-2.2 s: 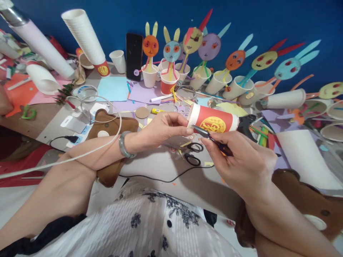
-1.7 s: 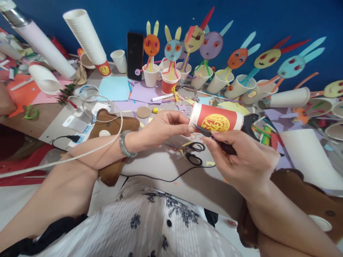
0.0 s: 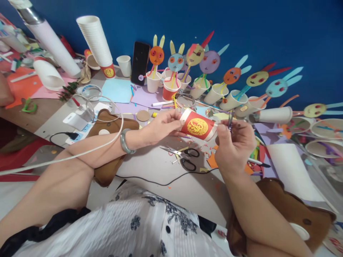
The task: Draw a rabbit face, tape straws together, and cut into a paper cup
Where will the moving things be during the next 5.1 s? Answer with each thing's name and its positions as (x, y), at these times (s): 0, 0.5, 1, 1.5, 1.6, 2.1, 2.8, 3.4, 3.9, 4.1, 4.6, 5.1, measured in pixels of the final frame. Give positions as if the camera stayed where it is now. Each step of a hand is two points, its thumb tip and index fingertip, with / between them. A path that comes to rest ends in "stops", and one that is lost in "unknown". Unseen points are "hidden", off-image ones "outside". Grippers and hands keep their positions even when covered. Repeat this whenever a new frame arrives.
red and white paper cup with gold emblem: (197, 125) (197, 126) (206, 119) (205, 117) (204, 117) (202, 116) (183, 139) (187, 132) (185, 124) (184, 124) (188, 127) (196, 120)
black thread snips with purple grip: (230, 124) (218, 127) (236, 132) (209, 139) (206, 138) (206, 139) (201, 140) (211, 124) (199, 128) (198, 129) (214, 128) (223, 129)
left hand: (191, 123)/(182, 122) (197, 136)/(190, 131) (193, 123)/(190, 129) (193, 121)/(188, 127) (193, 122)/(187, 127) (194, 126)/(184, 129) (192, 122)/(187, 116) (184, 128)/(181, 125) (186, 133)/(182, 134) (185, 132)/(181, 133) (186, 114)/(172, 120) (191, 129)/(185, 127)
right hand: (216, 126)/(220, 122) (206, 129)/(214, 117) (217, 131)/(232, 116) (197, 138)/(201, 133) (196, 139)/(201, 134) (198, 139)/(202, 133) (195, 141)/(197, 135) (202, 125)/(205, 126) (181, 136)/(192, 130) (181, 135)/(192, 131) (192, 132)/(201, 129) (205, 126)/(210, 131)

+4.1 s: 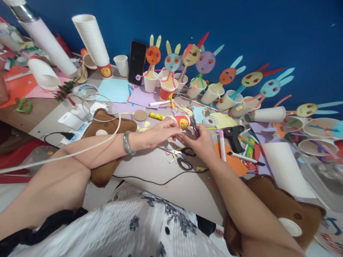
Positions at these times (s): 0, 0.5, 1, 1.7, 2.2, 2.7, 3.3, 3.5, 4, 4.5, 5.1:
red and white paper cup with gold emblem: (181, 123) (184, 126) (192, 119) (199, 123) (199, 127) (196, 115) (195, 110) (195, 109) (194, 108) (194, 109) (193, 112)
black thread snips with purple grip: (195, 128) (210, 128) (218, 127) (230, 125) (228, 126) (234, 126) (197, 135) stops
left hand: (182, 131)/(177, 132) (182, 114)/(168, 120) (187, 128)/(182, 126) (189, 128)/(185, 130) (190, 122)/(188, 129) (189, 121)/(187, 124) (187, 118)/(183, 122) (188, 118)/(182, 121) (189, 119)/(184, 122) (188, 118)/(185, 123) (188, 118)/(181, 126)
right hand: (178, 134)/(189, 131) (189, 131)/(197, 128) (201, 125)/(206, 130) (207, 132)/(216, 134) (204, 134)/(208, 132) (226, 126)/(218, 135) (192, 137)/(194, 133) (191, 137)/(193, 132) (192, 136)/(195, 134) (193, 136)/(194, 135) (192, 138)/(194, 138)

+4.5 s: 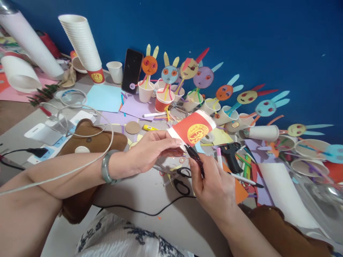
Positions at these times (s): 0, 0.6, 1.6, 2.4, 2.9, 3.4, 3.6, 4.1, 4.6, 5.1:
red and white paper cup with gold emblem: (192, 129) (191, 133) (193, 136) (194, 140) (195, 144) (185, 142) (187, 139) (182, 149) (181, 146) (184, 145)
black thread snips with purple grip: (196, 158) (193, 157) (195, 158) (192, 158) (200, 160) (205, 148) (207, 144) (202, 144) (194, 145) (197, 150)
left hand: (186, 140)/(182, 144) (186, 140)/(177, 147) (183, 141)/(182, 147) (180, 142)/(181, 148) (179, 140)/(179, 147) (178, 139)/(174, 141) (180, 140)/(175, 144) (181, 140)/(181, 142) (179, 131)/(179, 138) (182, 143)/(186, 124)
right hand: (190, 160)/(192, 158) (190, 162)/(191, 161) (191, 161)/(193, 160) (189, 163)/(190, 161) (196, 164)/(194, 159) unknown

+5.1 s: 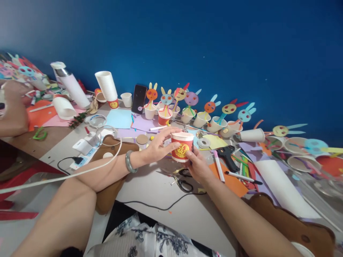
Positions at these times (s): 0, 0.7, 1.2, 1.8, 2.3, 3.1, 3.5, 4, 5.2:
black thread snips with purple grip: (192, 150) (196, 154) (191, 162) (199, 156) (204, 155) (194, 164) stops
left hand: (180, 144)/(181, 132) (187, 157)/(186, 140) (190, 161)/(186, 142) (188, 159)/(186, 142) (184, 148)/(181, 136) (184, 152)/(178, 125) (183, 154)/(179, 130) (182, 155)/(179, 133) (181, 152)/(176, 135)
right hand: (184, 149)/(182, 145) (179, 153)/(190, 148) (176, 162)/(183, 154) (177, 158)/(189, 152) (194, 155)/(190, 151) (192, 154)/(186, 168) (191, 153)/(186, 167) (191, 152)/(188, 166) (187, 151)/(187, 165)

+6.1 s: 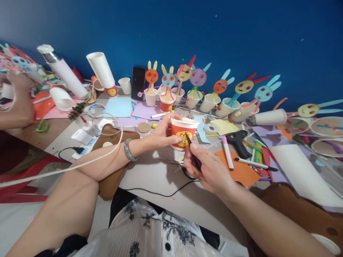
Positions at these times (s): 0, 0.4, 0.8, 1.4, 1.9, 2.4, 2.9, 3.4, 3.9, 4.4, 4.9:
black thread snips with purple grip: (193, 153) (193, 153) (193, 153) (193, 154) (192, 154) (192, 154) (193, 154) (192, 152) (190, 149) stops
left hand: (183, 140)/(180, 120) (182, 140)/(179, 121) (182, 140)/(179, 121) (182, 141)/(179, 121) (183, 141)/(178, 122) (185, 143)/(179, 123) (188, 144)/(179, 125) (185, 145)/(177, 128) stops
right hand: (188, 140)/(188, 156) (188, 141)/(188, 156) (189, 141)/(187, 156) (188, 142)/(187, 157) (188, 143)/(186, 158) (190, 142)/(187, 157) (191, 142)/(188, 158) (189, 140)/(187, 155) (185, 137)/(185, 151) (183, 136)/(184, 148) (183, 136)/(184, 148)

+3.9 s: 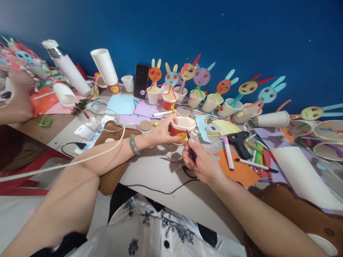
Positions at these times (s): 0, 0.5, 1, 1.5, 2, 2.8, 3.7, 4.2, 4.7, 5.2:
red and white paper cup with gold emblem: (182, 129) (179, 131) (179, 130) (177, 132) (176, 132) (175, 132) (179, 134) (180, 136) (179, 132) (178, 129)
black thread snips with purple grip: (191, 147) (190, 146) (190, 145) (190, 145) (190, 144) (189, 137) (193, 137) (194, 137) (192, 137) (191, 139)
left hand: (183, 140)/(175, 126) (181, 139)/(175, 126) (181, 139)/(177, 127) (183, 135)/(175, 134) (180, 134)/(176, 134) (183, 132)/(175, 137) (187, 131)/(181, 136) (189, 131)/(183, 135) (189, 133)/(180, 137) (183, 135)/(175, 140)
right hand: (187, 135)/(186, 149) (185, 134)/(185, 147) (185, 134)/(186, 146) (184, 134)/(185, 146) (184, 134)/(186, 145) (185, 137)/(191, 149) (189, 138)/(194, 146) (190, 139)/(193, 145) (190, 142)/(196, 145) (187, 140)/(195, 153)

